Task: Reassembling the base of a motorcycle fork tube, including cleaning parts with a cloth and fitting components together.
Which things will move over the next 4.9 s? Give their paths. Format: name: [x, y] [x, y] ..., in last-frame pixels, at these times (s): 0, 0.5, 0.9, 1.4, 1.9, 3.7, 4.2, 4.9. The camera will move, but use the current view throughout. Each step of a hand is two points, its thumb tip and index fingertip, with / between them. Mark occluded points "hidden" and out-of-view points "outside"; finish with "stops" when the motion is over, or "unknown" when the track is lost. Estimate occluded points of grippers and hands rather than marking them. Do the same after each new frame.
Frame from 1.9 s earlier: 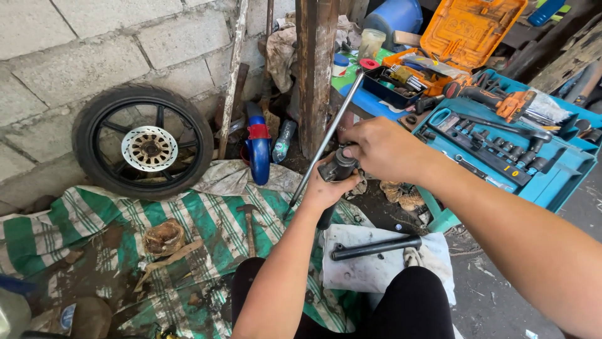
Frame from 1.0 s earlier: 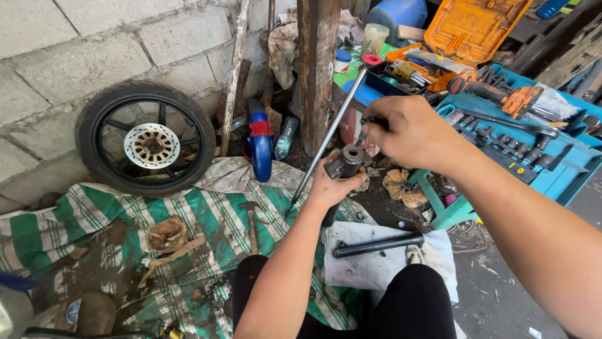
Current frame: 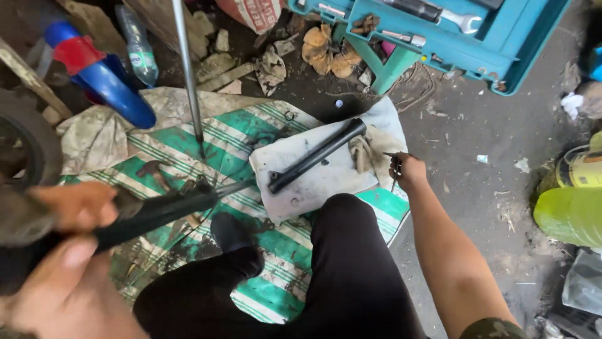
black fork leg with chrome inner tube: [155, 215] [158, 251] [166, 267] [182, 260] [187, 241] hidden hidden [173, 226]
black fork outer tube: [317, 155] [317, 155] [325, 171] [337, 167] [386, 156] [349, 166] stops
dirty beige rag: [373, 153] [373, 153] [373, 153] [373, 153] [373, 153] [386, 140] [436, 159] [519, 128]
hex key with small bolt: [394, 168] [390, 149] [394, 166] [394, 166] hidden [398, 146] [441, 143] [583, 131]
left hand: [79, 251]/[68, 223] [33, 306]/[36, 298] outside/[45, 336] outside/[79, 329] [80, 312]/[83, 298] unknown
right hand: [400, 153]/[396, 154] [390, 149]/[394, 127] [340, 169]/[335, 162] [353, 162]/[351, 157] [385, 180]/[395, 179] [393, 152]/[394, 155] [442, 168]/[432, 161] [543, 131]/[551, 118]

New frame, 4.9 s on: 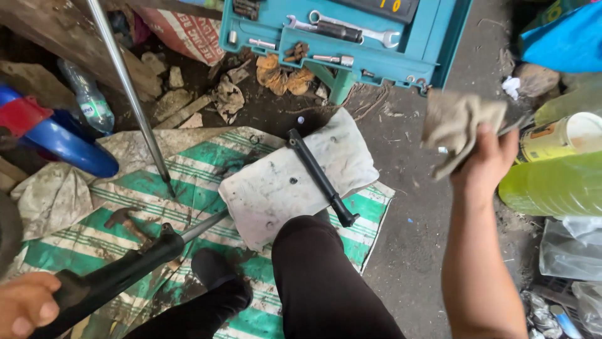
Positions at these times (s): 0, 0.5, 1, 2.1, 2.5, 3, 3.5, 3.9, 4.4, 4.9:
black fork leg with chrome inner tube: [146, 261] [146, 253] [148, 269] outside outside [194, 241] [287, 184] [263, 181] [144, 261] [172, 234]
dirty beige rag: [459, 127] [436, 6] [426, 58] stops
hex key with small bolt: [513, 126] outside [357, 174] [340, 166] stops
left hand: [24, 326]/[27, 325] [29, 314]/[29, 317] outside [55, 325]/outside [71, 293]/outside [124, 219]/[149, 203] [235, 189]/[247, 183] [189, 199]/[200, 194] outside outside
right hand: [485, 126]/[490, 112] outside/[492, 3] [354, 183]/[355, 184] [350, 225]/[344, 209] [249, 276]/[244, 226] [208, 251]/[213, 171] [251, 200]/[270, 142] [258, 181]/[284, 130] [232, 195]/[225, 200] [245, 191]/[236, 197]

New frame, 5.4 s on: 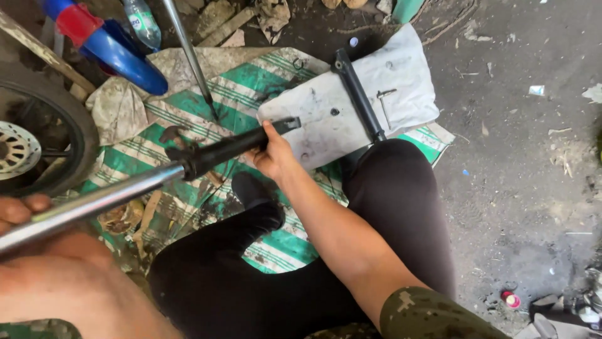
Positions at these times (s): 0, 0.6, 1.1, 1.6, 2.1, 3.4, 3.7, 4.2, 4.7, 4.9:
black fork leg with chrome inner tube: [198, 162] [196, 184] [202, 181] [196, 176] [207, 227] [228, 242] [229, 289] hidden hidden hidden
dark socket-head bolt: hidden [297, 125] [316, 120] [313, 112] [257, 97] [243, 190] [306, 189] [503, 181] [503, 203] [504, 216]
left hand: outside/[12, 250] [15, 258]/[38, 242] [31, 254]/[50, 242] [22, 257]/[56, 241] [105, 335]/[115, 312] [260, 317]/[267, 319] [254, 286]/[237, 281] [513, 228]/[596, 259] [524, 249]/outside [510, 247]/[590, 271]
right hand: [267, 124]/[256, 133] [308, 149]/[299, 164] [310, 129]/[315, 121] [306, 117]/[309, 113] [261, 110]/[259, 82] [253, 206]/[262, 177] [309, 203]/[318, 169] [481, 197]/[508, 158] [477, 214]/[503, 183] [479, 224]/[504, 198]

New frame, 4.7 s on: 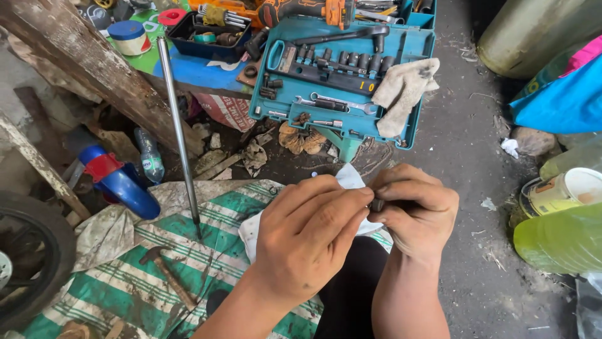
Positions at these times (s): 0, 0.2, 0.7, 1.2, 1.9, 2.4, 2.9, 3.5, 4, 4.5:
dirty beige rag: [404, 92] [404, 92] [404, 92] [404, 92] [404, 92] [404, 92] [404, 92] [404, 92] [404, 92] [419, 89]
dark socket-head bolt: [376, 203] [375, 208] [375, 207] [377, 203] [378, 195] [377, 192] [363, 189] [355, 191] [317, 165] [288, 174]
left hand: [363, 205]/[365, 191] [359, 206]/[363, 192] [356, 204]/[356, 189] [339, 212]/[331, 171] [328, 238]/[320, 202] [342, 217]/[336, 184] [350, 192]/[350, 169] [317, 189]/[306, 157] [319, 186]/[305, 158] [290, 178]/[289, 167]
right hand: [372, 217]/[381, 198] [371, 220]/[381, 204] [370, 221]/[383, 202] [376, 218]/[388, 196] [389, 205]/[394, 185] [387, 198]/[384, 183] [381, 200]/[369, 176] [363, 204]/[367, 185] [333, 169]/[328, 157] [405, 99]/[425, 105]

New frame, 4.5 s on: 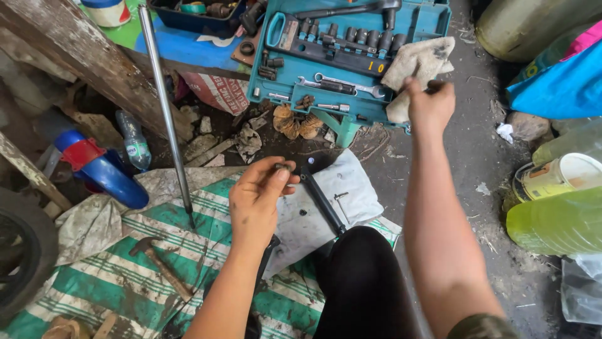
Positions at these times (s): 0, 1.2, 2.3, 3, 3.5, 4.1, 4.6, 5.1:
dirty beige rag: [417, 71] [278, 218] [246, 219] [243, 220] [246, 214] [226, 233] [233, 243] [235, 238]
dark socket-head bolt: [281, 168] hidden [299, 190] [276, 189] [282, 184] [277, 191] [271, 199] [267, 203]
left hand: [284, 172]/[282, 159] [282, 207]/[253, 166] [261, 196]/[245, 182] [268, 188]/[270, 208] [241, 186]/[247, 199] [212, 217]/[221, 189] [248, 208]/[247, 195] [250, 215]/[254, 207]
right hand: [401, 81]/[422, 88] [292, 183]/[292, 177] [294, 196]/[295, 189] [276, 193]/[280, 187] [284, 190]/[285, 183] [286, 195]/[286, 184] [275, 203]/[276, 193] [266, 212]/[267, 202]

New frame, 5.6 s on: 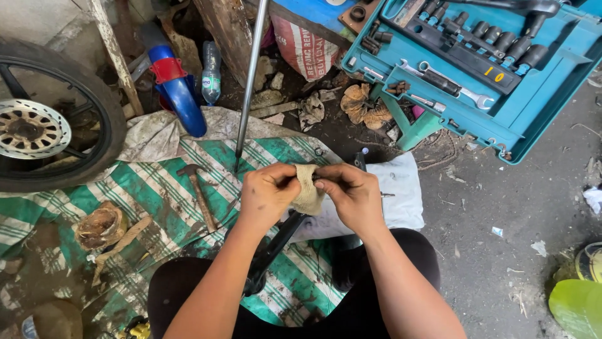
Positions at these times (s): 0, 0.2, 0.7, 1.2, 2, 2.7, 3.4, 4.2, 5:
left hand: [295, 182]/[297, 178] [295, 181]/[298, 179] [294, 179]/[296, 174] [299, 179]/[299, 172] [298, 178]/[300, 171] [298, 178]/[302, 172] [299, 178]/[302, 172] [300, 174]/[303, 166] [302, 179]/[305, 171]
right hand: [317, 183]/[318, 176] [316, 182]/[317, 175] [316, 180]/[318, 170] [319, 170]/[314, 182] [317, 177]/[315, 185] [318, 179]/[320, 180] [317, 177]/[313, 193] [323, 175]/[324, 169] [323, 173]/[321, 188]

